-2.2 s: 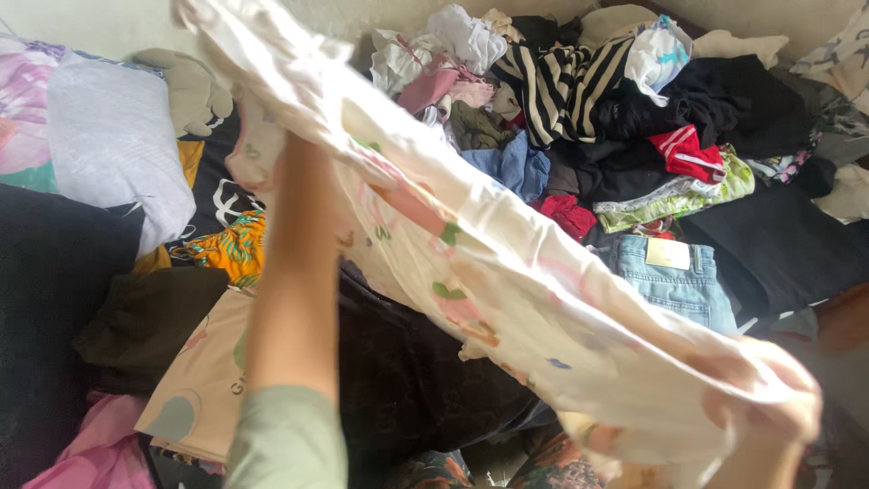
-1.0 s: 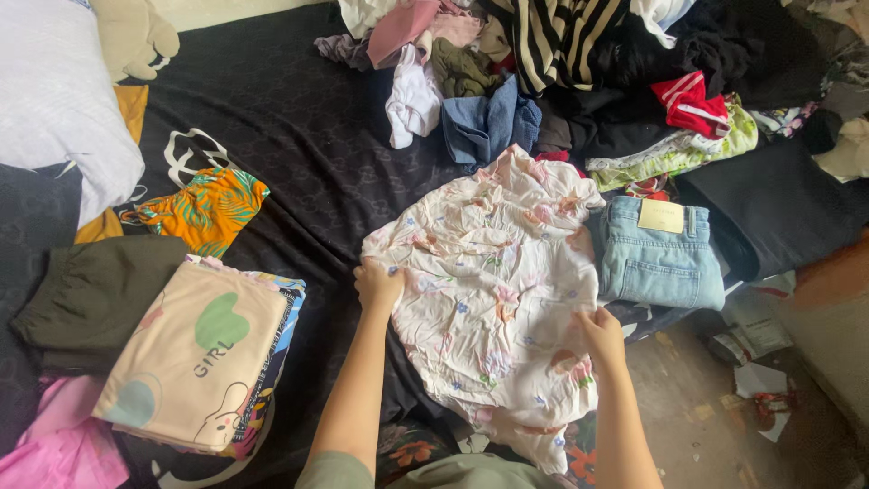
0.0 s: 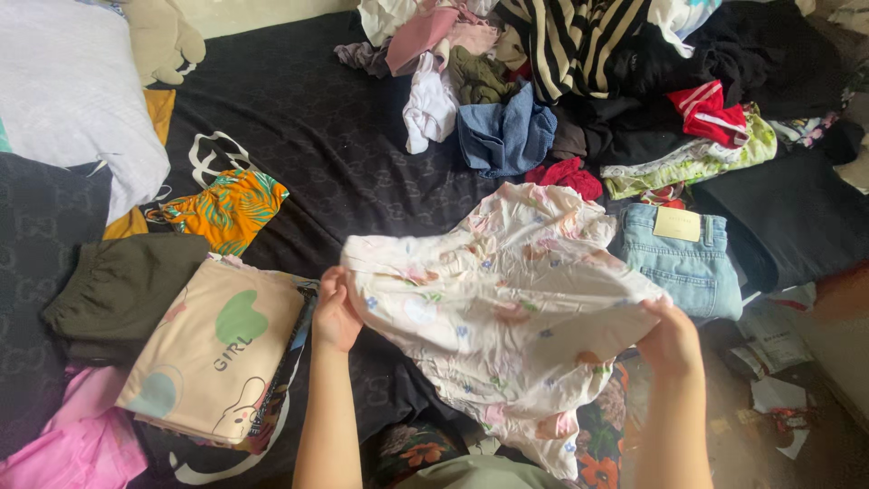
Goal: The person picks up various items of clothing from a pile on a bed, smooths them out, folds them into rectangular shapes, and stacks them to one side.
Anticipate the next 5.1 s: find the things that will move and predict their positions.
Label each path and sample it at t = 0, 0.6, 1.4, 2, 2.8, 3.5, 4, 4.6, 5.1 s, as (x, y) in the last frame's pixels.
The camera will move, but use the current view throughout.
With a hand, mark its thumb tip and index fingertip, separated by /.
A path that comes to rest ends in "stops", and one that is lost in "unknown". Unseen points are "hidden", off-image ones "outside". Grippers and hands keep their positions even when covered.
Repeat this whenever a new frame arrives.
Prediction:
white patterned garment: (509, 312) (500, 175) (461, 163) (446, 111) (473, 293) (452, 294) (456, 268) (476, 213) (460, 164)
left hand: (341, 286)/(344, 267) (229, 49)/(221, 35) (145, 20)/(156, 37) (93, 75)/(90, 80) (294, 362)/(291, 352) (456, 274)/(459, 269) (439, 213)/(434, 210) (305, 95)/(306, 99) (305, 49)/(306, 53)
right hand: (651, 299)/(633, 286) (798, 28)/(793, 36) (770, 3)/(764, 22) (816, 16)/(806, 26) (670, 319)/(682, 320) (466, 279)/(478, 264) (475, 382)/(487, 347) (631, 166)/(659, 155) (589, 93)/(629, 53)

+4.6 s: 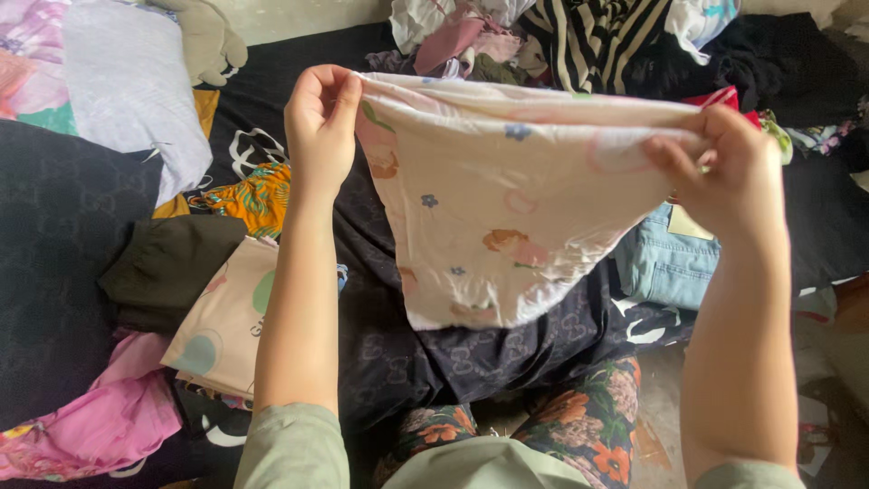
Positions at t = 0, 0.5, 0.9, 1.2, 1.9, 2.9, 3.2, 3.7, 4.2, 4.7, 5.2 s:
white patterned garment: (500, 190) (486, 149) (481, 232) (488, 311) (490, 280) (485, 268) (483, 269) (484, 275) (488, 283) (488, 279) (496, 175)
left hand: (354, 79)/(353, 83) (355, 41)/(354, 45) (389, 301)/(385, 295) (408, 412)/(404, 408) (415, 238)/(407, 237) (479, 264)/(465, 239) (461, 252)/(442, 232) (473, 254)/(455, 234) (492, 255)/(484, 228) (489, 247)/(483, 243) (452, 159)/(456, 159)
right hand: (645, 149)/(672, 140) (608, 86)/(646, 50) (596, 290)/(600, 269) (606, 409)/(595, 387) (544, 236)/(555, 236) (486, 260)/(502, 233) (496, 252)/(515, 226) (498, 258)/(511, 231) (497, 354)/(498, 347) (499, 318)/(495, 324) (546, 205)/(547, 189)

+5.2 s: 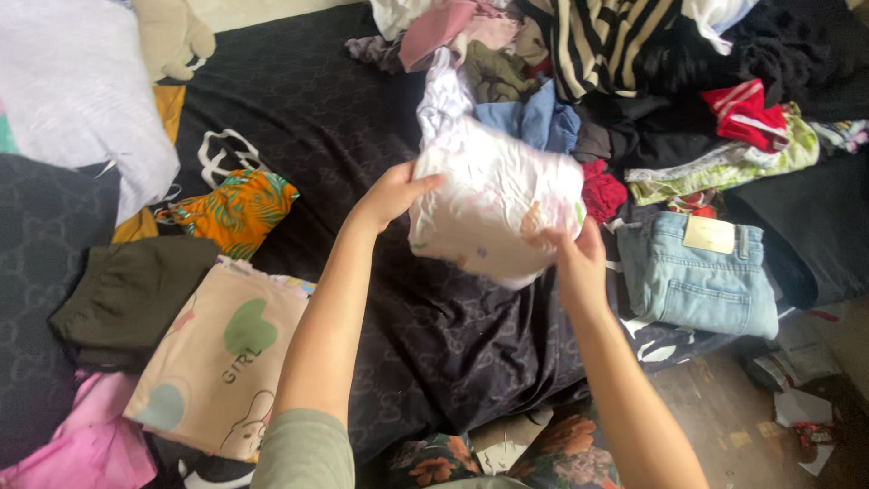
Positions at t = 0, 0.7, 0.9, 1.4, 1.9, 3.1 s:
white patterned garment: (494, 201) (474, 317) (476, 318) (475, 323) (479, 315) (326, 215)
left hand: (443, 184)/(447, 180) (424, 321)/(422, 327) (428, 322)/(410, 320) (465, 319)/(440, 292) (445, 326)/(429, 332) (322, 255)/(310, 260)
right hand: (553, 237)/(554, 216) (526, 309)/(528, 311) (520, 309)/(540, 304) (473, 323)/(478, 289) (521, 333)/(538, 331) (408, 238)/(403, 236)

